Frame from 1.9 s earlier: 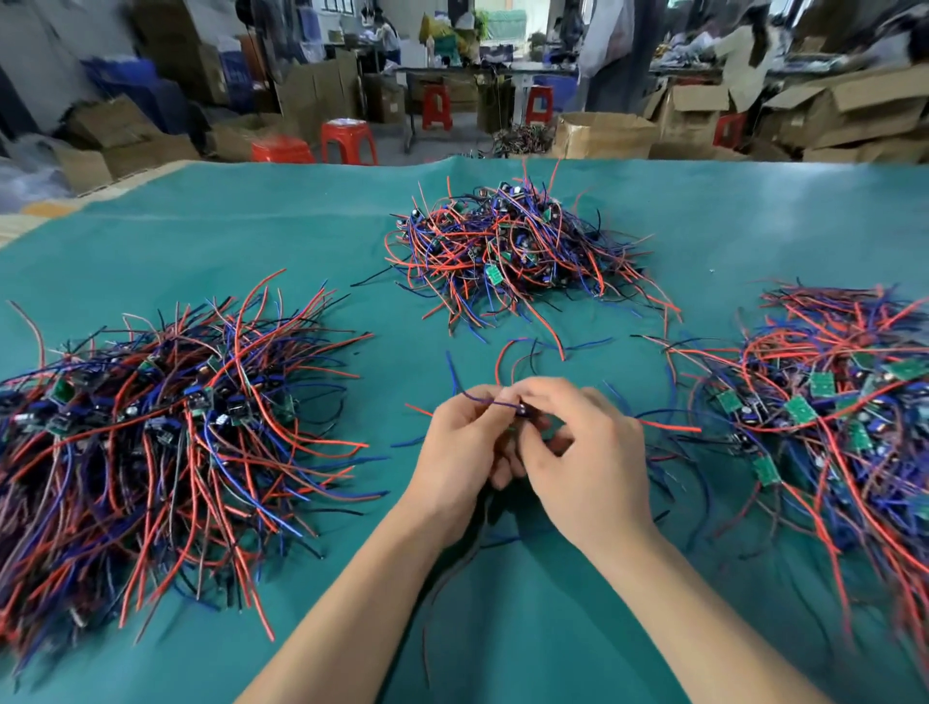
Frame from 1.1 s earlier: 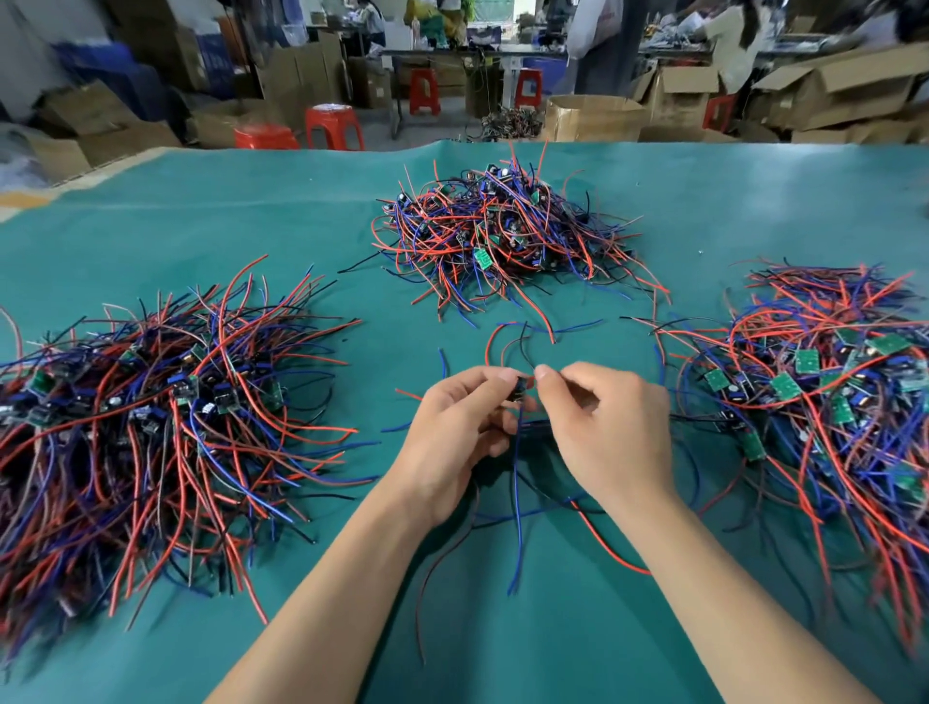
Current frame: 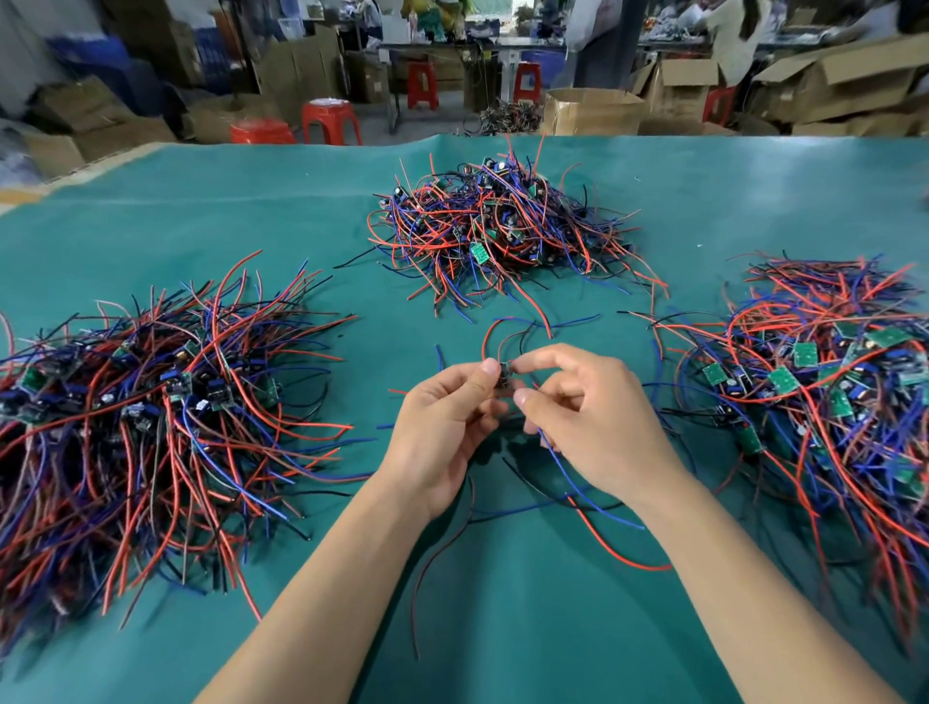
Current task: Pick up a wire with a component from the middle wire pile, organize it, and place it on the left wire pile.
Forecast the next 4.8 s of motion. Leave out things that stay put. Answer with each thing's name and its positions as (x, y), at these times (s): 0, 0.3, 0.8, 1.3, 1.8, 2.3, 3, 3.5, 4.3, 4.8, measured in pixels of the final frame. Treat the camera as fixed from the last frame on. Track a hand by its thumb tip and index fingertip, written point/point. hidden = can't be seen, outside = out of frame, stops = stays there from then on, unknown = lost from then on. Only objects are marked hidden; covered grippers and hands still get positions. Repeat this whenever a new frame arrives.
small circuit board with colored wires: (505, 383) (500, 384) (508, 378) (474, 367) (528, 402) hidden hidden hidden hidden hidden
small circuit board with colored wires: (479, 253) (479, 253) (479, 253) (479, 253) (479, 253) (479, 253) (473, 252) (483, 279) (529, 380) (525, 393)
left hand: (494, 366)/(512, 376) (498, 362)/(509, 378) (503, 368)/(513, 379) (467, 356)/(474, 375) (534, 381)/(510, 383) (517, 362)/(521, 404) (515, 384)/(525, 402) (497, 368)/(505, 374) (518, 369)/(541, 378) (536, 402)/(532, 400)
right hand: (521, 395)/(511, 375) (518, 385)/(512, 409) (501, 396)/(490, 391) (504, 526)/(493, 524) (523, 376)/(514, 389) (822, 322)/(850, 319) (461, 300)/(474, 273) (489, 294)/(471, 284) (545, 370)/(553, 366) (534, 378)/(546, 352)

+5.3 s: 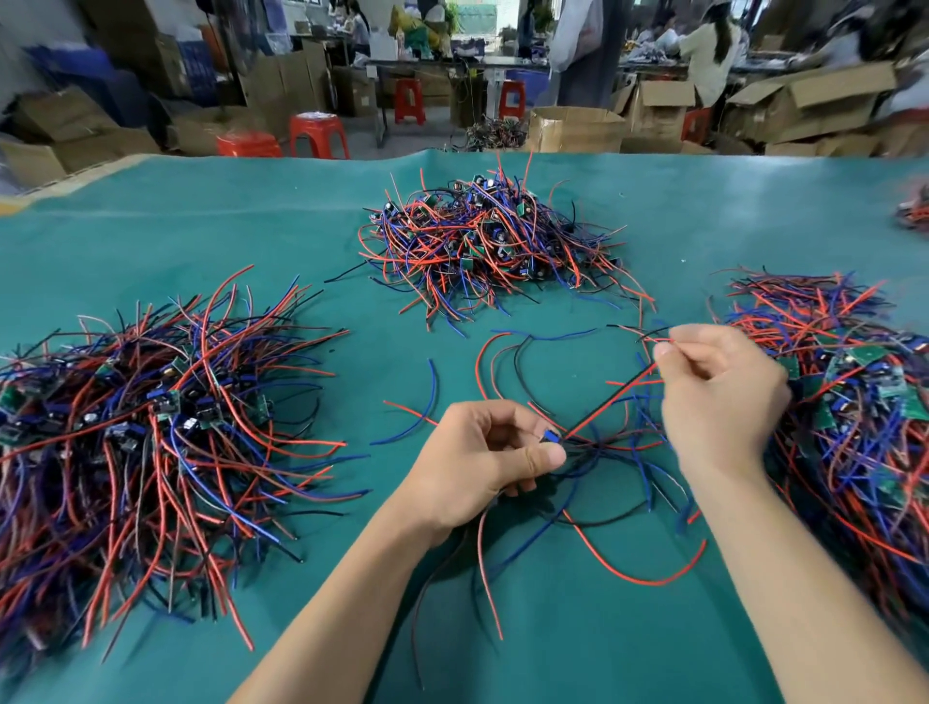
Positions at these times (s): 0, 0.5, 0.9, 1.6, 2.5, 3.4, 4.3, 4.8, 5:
small circuit board with colored wires: (552, 438) (517, 396) (568, 372) hidden hidden hidden hidden hidden hidden
small circuit board with colored wires: hidden hidden hidden hidden hidden (533, 381) (653, 367) (548, 395) (542, 412)
left hand: (561, 456)/(550, 445) (529, 421)/(518, 401) (544, 431)/(526, 390) (533, 432)/(532, 396) (522, 429)/(524, 394) (520, 414)/(530, 405) (506, 389)/(528, 403) (555, 423)/(562, 421) (558, 442)/(549, 439)
right hand: (660, 346)/(669, 341) (510, 409)/(515, 419) (554, 378)/(561, 375) (682, 338)/(701, 342) (495, 323)/(489, 305) (546, 406)/(548, 413) (658, 374)/(637, 355) (551, 407)/(526, 376) (543, 425)/(527, 396)

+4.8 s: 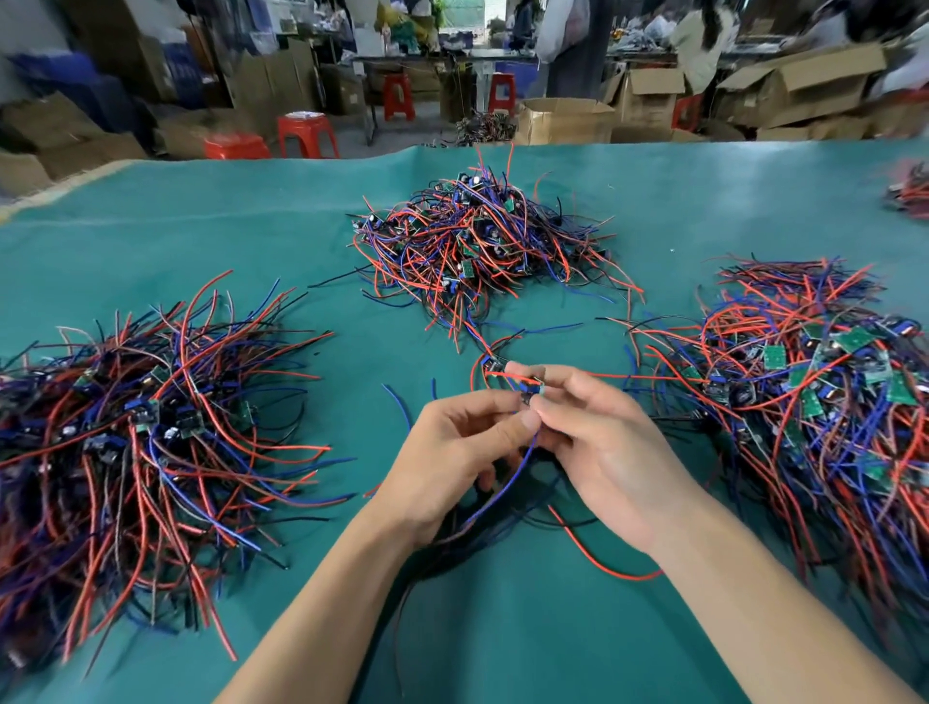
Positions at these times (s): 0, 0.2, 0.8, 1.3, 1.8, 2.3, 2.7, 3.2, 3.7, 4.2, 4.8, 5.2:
small circuit board with colored wires: (531, 392) (525, 409) (536, 416) (514, 394) (529, 406) (592, 358) (793, 247) hidden hidden hidden hidden hidden
small circuit board with colored wires: (492, 367) (492, 367) (492, 367) (492, 367) (492, 367) (492, 367) (492, 367) (493, 372) (526, 382) (523, 397) (552, 418) (515, 382)
left hand: (539, 421)/(547, 418) (542, 440)/(533, 437) (533, 430)/(530, 447) (512, 415)/(514, 431) (532, 423)/(530, 447) (538, 434)/(550, 455) (528, 424)/(538, 434) (471, 397)/(462, 392) (519, 393)/(536, 410) (524, 414)/(538, 435) (546, 438)/(548, 466) (507, 411)/(517, 438)
right hand: (534, 404)/(510, 374) (526, 423)/(510, 394) (564, 377)/(566, 383) (732, 334)/(730, 342) (536, 411)/(546, 387) (586, 361)/(596, 344) (802, 249)/(804, 245) (478, 386)/(491, 371) (531, 405)/(522, 385) (532, 385)/(526, 389) (688, 327)/(688, 339) (507, 389)/(524, 436)

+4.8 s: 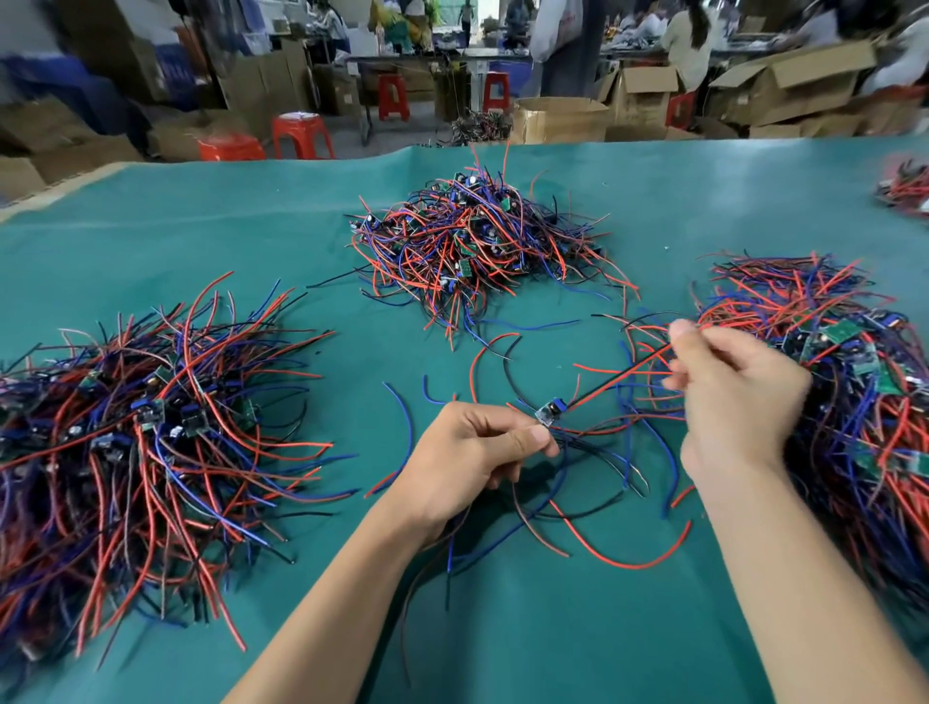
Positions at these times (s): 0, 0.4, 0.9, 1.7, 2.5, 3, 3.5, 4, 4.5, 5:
small circuit board with colored wires: (550, 412) (513, 377) (539, 372) (355, 193) (209, 365) stops
small circuit board with colored wires: hidden hidden hidden hidden (465, 308) (492, 360) (511, 414) (532, 422) (542, 416) (537, 416)
left hand: (544, 432)/(546, 459) (505, 406)/(516, 432) (529, 413)/(546, 446) (535, 441)/(552, 457) (535, 435)/(546, 448) (486, 371)/(508, 378) (533, 424)/(522, 408) (539, 443)/(527, 385) (547, 429)/(537, 430) (539, 421)/(536, 433)
right hand: (681, 322)/(682, 333) (506, 384)/(523, 431) (520, 378)/(522, 403) (325, 173)/(335, 228) (479, 321)/(480, 334) (530, 371)/(515, 378) (512, 405)/(528, 408) (535, 412)/(534, 400) (544, 402)/(540, 392) (536, 401)/(528, 406)

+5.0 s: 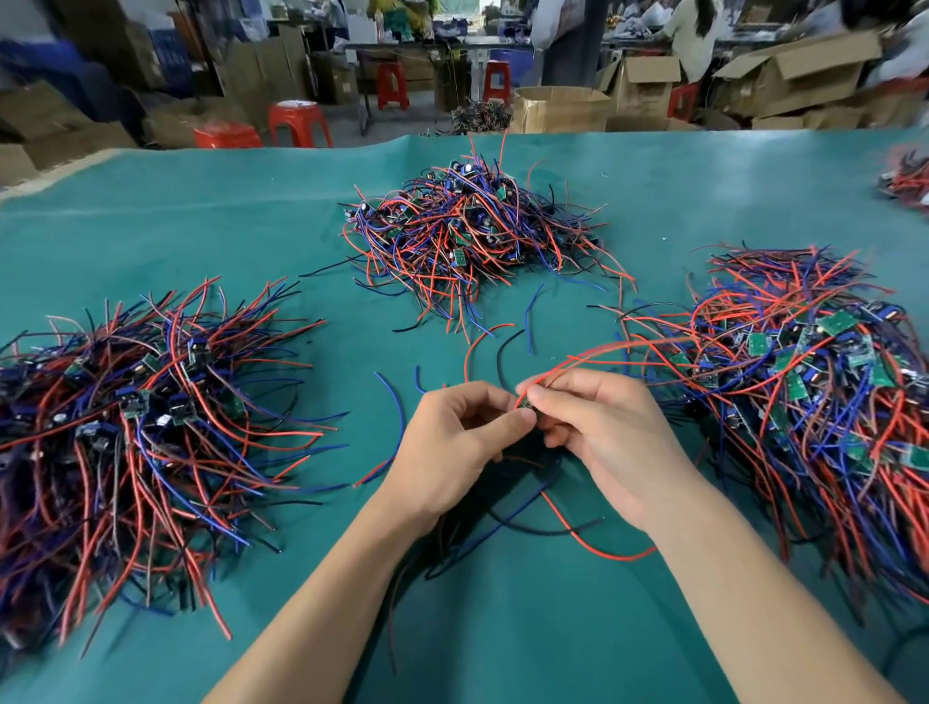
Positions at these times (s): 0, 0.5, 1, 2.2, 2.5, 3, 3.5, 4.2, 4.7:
small circuit board with colored wires: (528, 406) (521, 405) (538, 385) (826, 243) hidden hidden hidden hidden hidden
small circuit board with colored wires: hidden hidden hidden hidden hidden (451, 264) (508, 240) (529, 375) (493, 408)
left hand: (530, 412)/(527, 423) (508, 394)/(513, 398) (492, 412)/(505, 380) (531, 438)/(535, 452) (519, 419)/(533, 430) (512, 420)/(531, 421) (496, 408)/(510, 395) (506, 390)/(519, 382) (492, 394)/(497, 416)
right hand: (528, 392)/(519, 396) (530, 400)/(526, 395) (543, 375)/(540, 376) (852, 202)/(809, 232) (759, 271)/(801, 293) (452, 291)/(444, 258) (511, 233)/(512, 239) (529, 362)/(531, 370) (490, 415)/(511, 408)

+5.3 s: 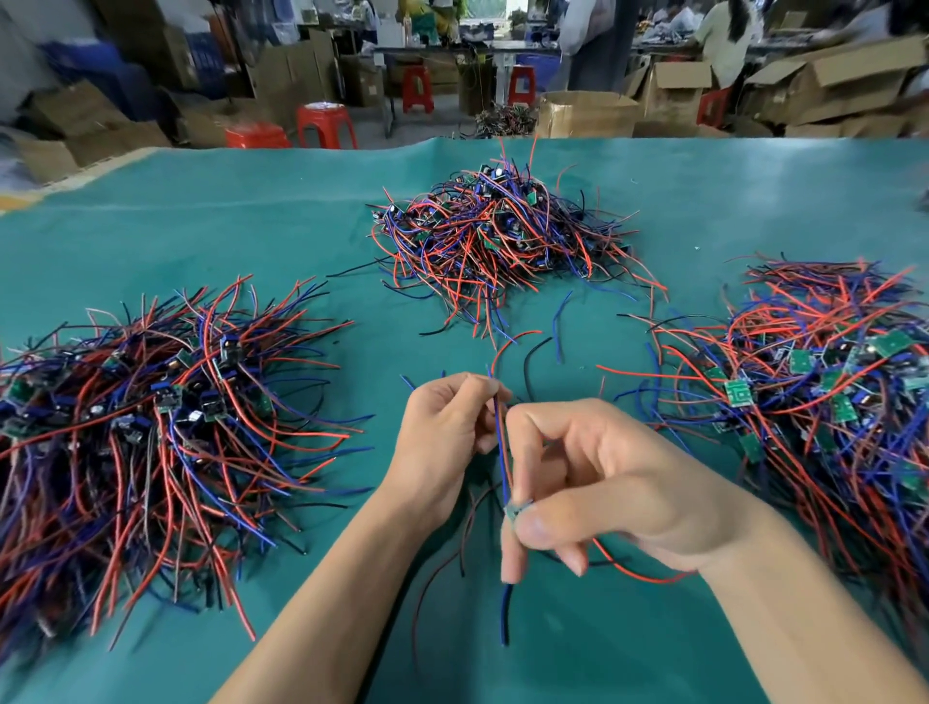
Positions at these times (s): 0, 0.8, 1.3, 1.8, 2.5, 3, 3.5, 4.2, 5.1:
small circuit board with colored wires: (518, 514) (663, 200) hidden hidden hidden hidden hidden hidden hidden
small circuit board with colored wires: hidden hidden hidden hidden (503, 317) (553, 325) (526, 382) (605, 365) (611, 378)
small circuit board with colored wires: hidden hidden hidden hidden hidden (505, 320) (521, 366) (533, 374) (546, 392)
left hand: (494, 387)/(510, 407) (493, 390)/(510, 404) (501, 378)/(518, 405) (504, 389)/(520, 407) (501, 388)/(519, 409) (498, 381)/(516, 390) (514, 402)/(524, 389) (544, 416)/(542, 377) (514, 370)/(514, 373)
right hand: (522, 530)/(539, 499) (677, 226)/(627, 181) (584, 354)/(572, 347) (494, 308)/(495, 309) (489, 324)/(519, 313) (542, 332)/(557, 339) (511, 505)/(513, 503) (588, 380)/(595, 368) (610, 368)/(591, 362)

